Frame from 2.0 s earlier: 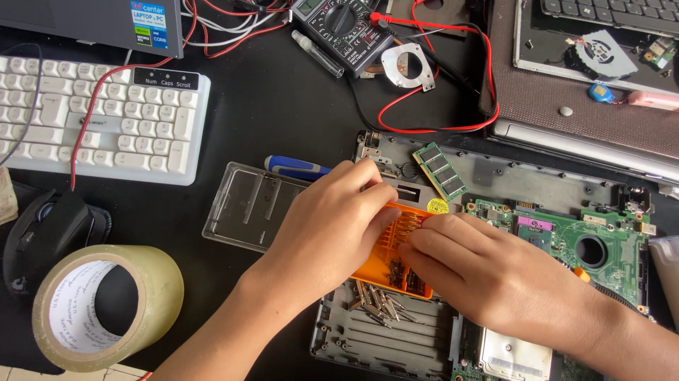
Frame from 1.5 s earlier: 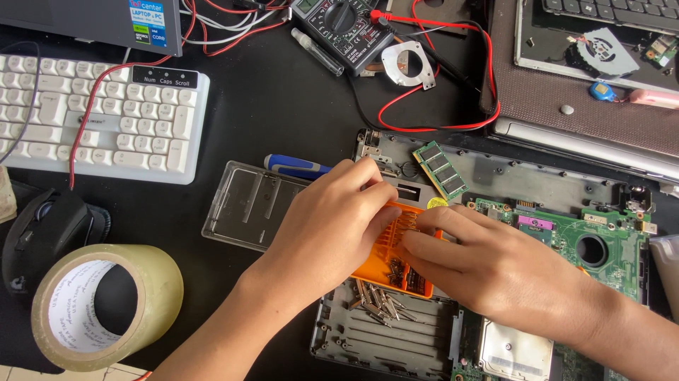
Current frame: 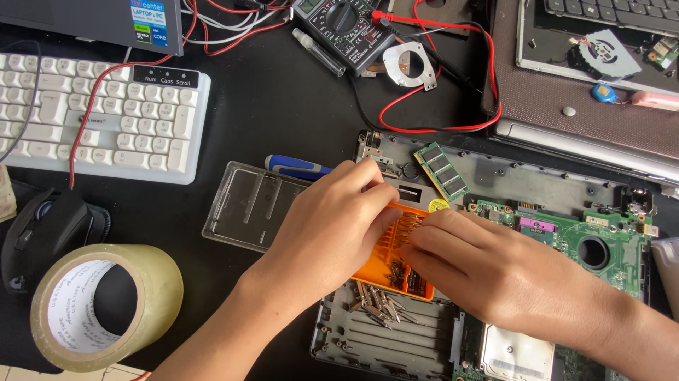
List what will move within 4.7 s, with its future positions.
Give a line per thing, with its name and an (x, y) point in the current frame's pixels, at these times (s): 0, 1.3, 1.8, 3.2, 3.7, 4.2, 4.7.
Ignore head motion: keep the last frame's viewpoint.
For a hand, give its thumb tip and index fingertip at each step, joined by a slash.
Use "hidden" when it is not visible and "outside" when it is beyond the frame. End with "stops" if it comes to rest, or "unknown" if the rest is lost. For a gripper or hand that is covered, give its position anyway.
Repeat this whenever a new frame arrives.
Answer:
right hand: (425, 259)/(411, 251) (421, 256)/(407, 245) (424, 258)/(411, 246) (426, 254)/(417, 263) (418, 257)/(405, 251) (415, 250)/(401, 246) (467, 219)/(418, 231)

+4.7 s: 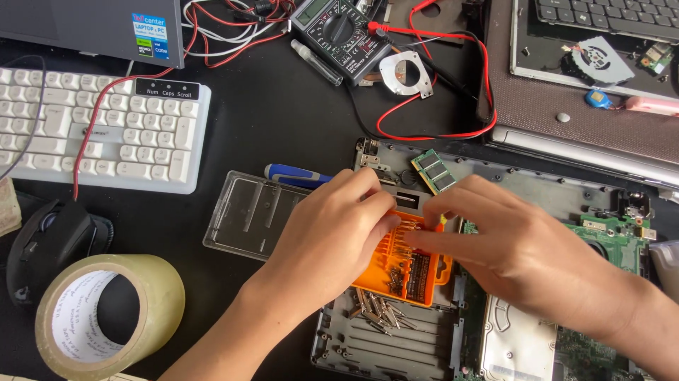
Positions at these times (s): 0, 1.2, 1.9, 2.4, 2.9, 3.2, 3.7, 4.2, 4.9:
left hand: (392, 215)/(385, 216) (387, 210)/(383, 215) (377, 212)/(374, 223) (376, 212)/(378, 220) (378, 212)/(376, 222) (380, 212)/(375, 222) (379, 212)/(377, 222) (377, 214)/(375, 223) (388, 211)/(381, 219)
right hand: (462, 227)/(414, 240) (506, 235)/(419, 234) (486, 242)/(397, 250) (470, 240)/(401, 252) (470, 240)/(395, 247) (436, 239)/(391, 247) (426, 246)/(390, 245) (447, 231)/(390, 248) (432, 265)/(401, 230)

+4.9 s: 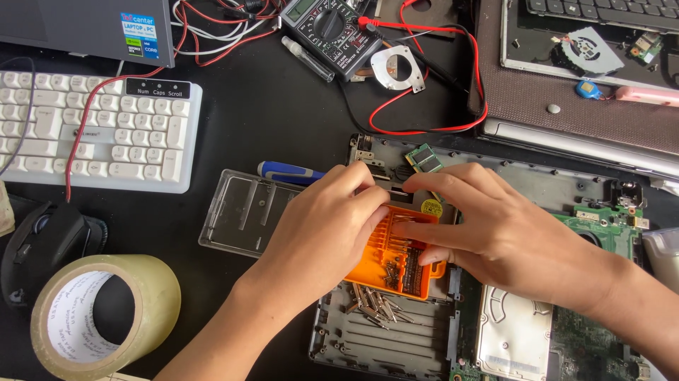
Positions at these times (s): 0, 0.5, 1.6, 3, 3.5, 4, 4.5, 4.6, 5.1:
small metal screwdriver bit: hidden hidden hidden (534, 333) (568, 300) (511, 273) (503, 277) (503, 279) hidden
left hand: (381, 205)/(374, 213) (382, 208)/(381, 207) (392, 216)/(388, 215) (536, 335)/(550, 331) (531, 351)/(534, 332) outside/(523, 326) (531, 346)/(523, 332) (530, 344)/(526, 336) (534, 357)/(526, 339)
right hand: (425, 257)/(394, 223) (465, 276)/(438, 228) (405, 323)/(410, 324) (506, 342)/(519, 326) (584, 307)/(585, 292) (518, 282)/(514, 273) (522, 276)/(516, 271) (521, 277)/(512, 272) (488, 264)/(520, 285)

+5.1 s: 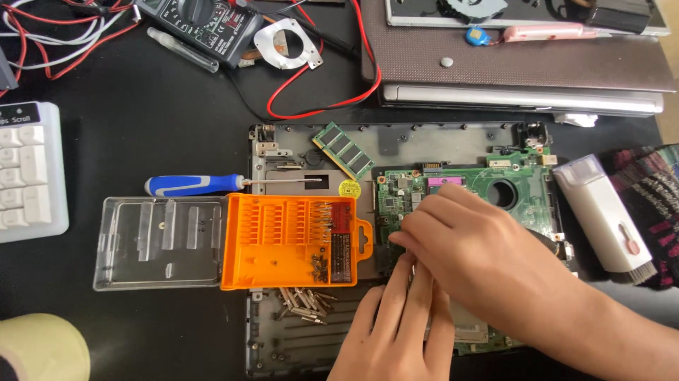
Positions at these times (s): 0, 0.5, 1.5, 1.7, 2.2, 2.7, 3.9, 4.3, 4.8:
small metal screwdriver bit: hidden hidden (420, 215) (398, 208) (299, 214) hidden hidden hidden hidden
left hand: (455, 314)/(446, 299) (446, 306)/(440, 301) (459, 339)/(438, 296) (415, 337)/(404, 297) (268, 237)/(262, 206) (256, 229)/(251, 207) (252, 229)/(249, 207) (253, 229)/(248, 207) (253, 230)/(245, 211)
right hand: (395, 235)/(428, 248) (412, 240)/(417, 247) (429, 210)/(426, 207) (419, 207)/(400, 206) (311, 207)/(300, 212) (284, 220)/(260, 208) (304, 195)/(303, 224) (302, 202)/(291, 218) (324, 193)/(294, 224)

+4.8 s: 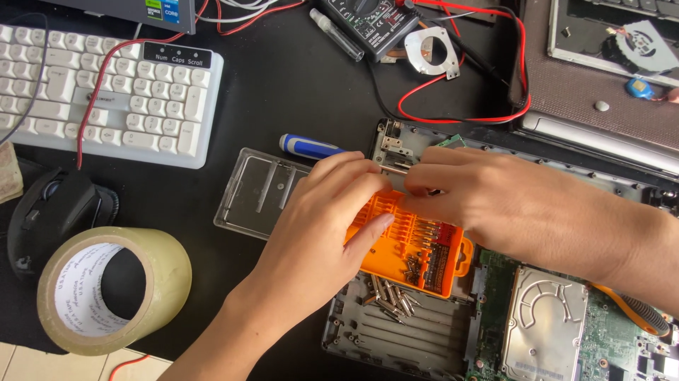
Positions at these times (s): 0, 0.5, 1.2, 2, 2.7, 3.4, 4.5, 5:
small metal screwdriver bit: hidden hidden hidden hidden (407, 318) (502, 343) (491, 314) (428, 224)
left hand: (387, 217)/(386, 196) (389, 216)/(389, 195) (391, 216)/(391, 196) (395, 213)/(395, 197) (392, 217)/(394, 195) (400, 212)/(395, 197) (394, 213)/(394, 195) (390, 218)/(385, 194)
right hand: (458, 201)/(421, 222) (449, 202)/(412, 224) (416, 212)/(404, 218) (415, 302)/(419, 311) (412, 326)/(414, 318) (497, 353)/(490, 327) (484, 329)/(481, 313) (440, 228)/(432, 227)

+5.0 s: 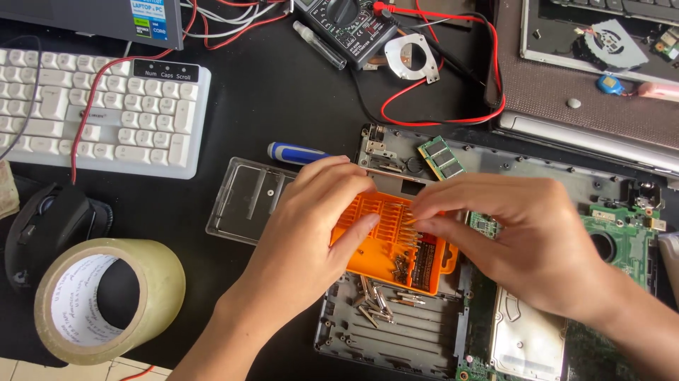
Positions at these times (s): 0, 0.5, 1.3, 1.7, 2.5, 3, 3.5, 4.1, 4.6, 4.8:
small metal screwdriver bit: (412, 222) (387, 212) hidden hidden hidden hidden hidden hidden hidden hidden
right hand: (423, 226)/(416, 225) (404, 213)/(391, 211) (429, 209)/(394, 221) (423, 209)/(391, 231) (447, 206)/(389, 228) (442, 210)/(401, 229) (444, 210)/(393, 225) (390, 321)/(407, 312) (404, 314)/(408, 302) (400, 319)/(396, 306)

